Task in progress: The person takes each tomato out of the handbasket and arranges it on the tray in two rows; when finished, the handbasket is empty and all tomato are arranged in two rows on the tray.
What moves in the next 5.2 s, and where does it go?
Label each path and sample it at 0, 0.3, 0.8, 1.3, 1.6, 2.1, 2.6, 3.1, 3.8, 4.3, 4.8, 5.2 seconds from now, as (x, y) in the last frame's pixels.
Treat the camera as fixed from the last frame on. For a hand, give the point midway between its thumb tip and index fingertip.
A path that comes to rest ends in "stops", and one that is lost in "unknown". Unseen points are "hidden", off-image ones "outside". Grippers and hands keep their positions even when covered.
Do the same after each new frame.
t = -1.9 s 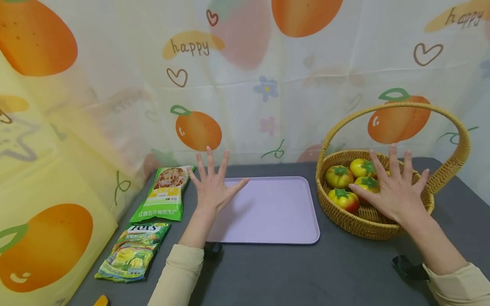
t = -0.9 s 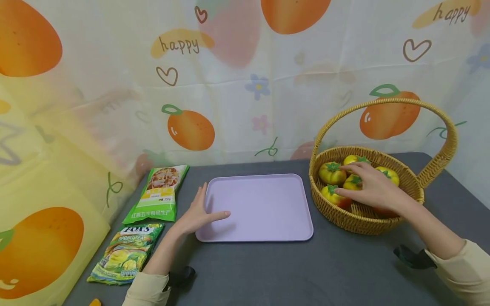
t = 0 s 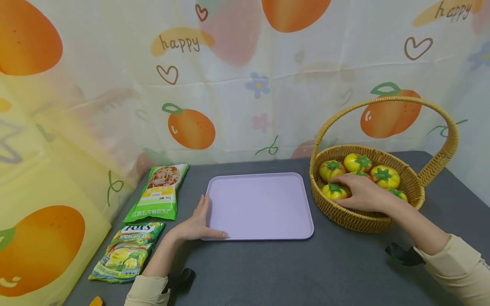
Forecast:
yellow-red tomato: (335, 193) (336, 193) (337, 189) (331, 179) (321, 176) (291, 179) (270, 183) (249, 183) (230, 181) (225, 182) stops
right hand: (325, 192) (324, 193) (326, 188) (322, 178) (311, 174) (282, 177) (260, 182) (241, 181) (222, 180) (217, 181) (217, 180) (222, 178)

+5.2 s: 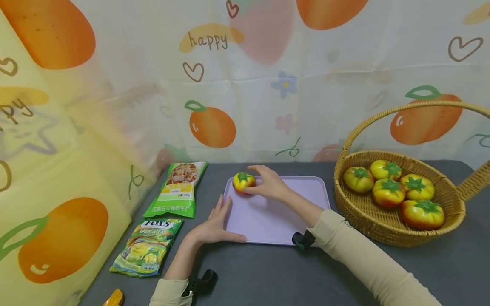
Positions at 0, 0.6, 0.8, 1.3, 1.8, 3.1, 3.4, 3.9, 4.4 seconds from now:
right hand: (242, 179) (262, 183) (272, 184) (307, 185) (340, 176) (347, 173) stops

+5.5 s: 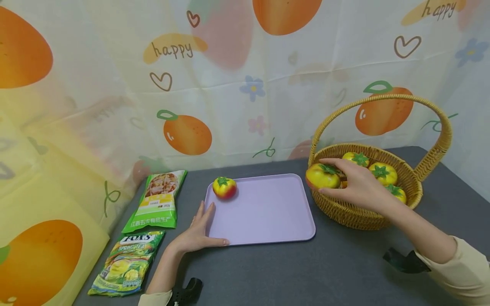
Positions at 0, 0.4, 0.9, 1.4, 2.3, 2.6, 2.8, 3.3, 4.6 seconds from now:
greenish yellow-red tomato: (322, 178) (308, 180) (290, 183) (281, 185) (261, 184) (256, 184) (254, 184) (253, 184) (253, 188)
right hand: (315, 175) (301, 179) (283, 182) (274, 184) (254, 183) (250, 183) (248, 183) (245, 184) (262, 182)

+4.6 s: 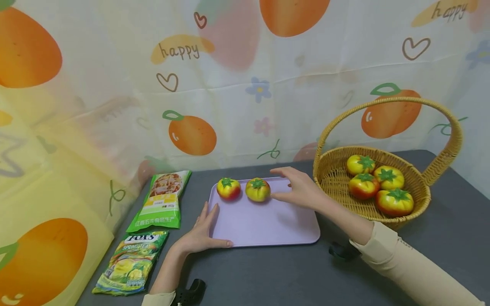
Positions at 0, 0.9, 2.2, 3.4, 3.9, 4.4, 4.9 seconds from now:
yellow-red tomato: (364, 186) hidden (358, 185) (351, 185) (346, 182) (340, 182) (322, 187)
right hand: (267, 183) (325, 177) (346, 178) (338, 182) (334, 180) (329, 179) (310, 185)

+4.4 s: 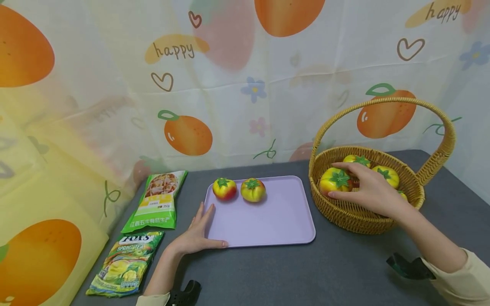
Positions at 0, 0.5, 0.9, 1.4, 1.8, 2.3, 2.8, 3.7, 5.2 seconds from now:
yellow-red tomato: (335, 183) (317, 187) (296, 193) (283, 193) (280, 190) stops
right hand: (324, 179) (305, 185) (285, 191) (273, 190) (272, 187) (273, 183) (272, 182) (296, 182) (366, 174)

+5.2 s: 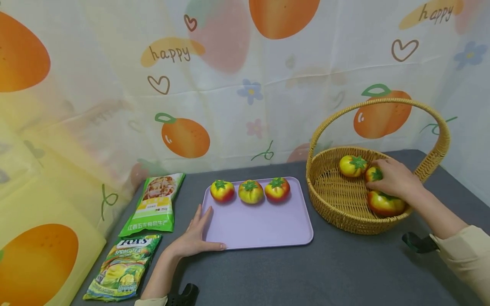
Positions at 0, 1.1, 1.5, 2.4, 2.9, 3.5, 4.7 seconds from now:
yellow-red tomato: (377, 174) (367, 171) (353, 177) (294, 197) (267, 206) (239, 216) (218, 221)
right hand: (363, 174) (353, 170) (341, 173) (284, 194) (256, 203) (229, 214) (209, 219)

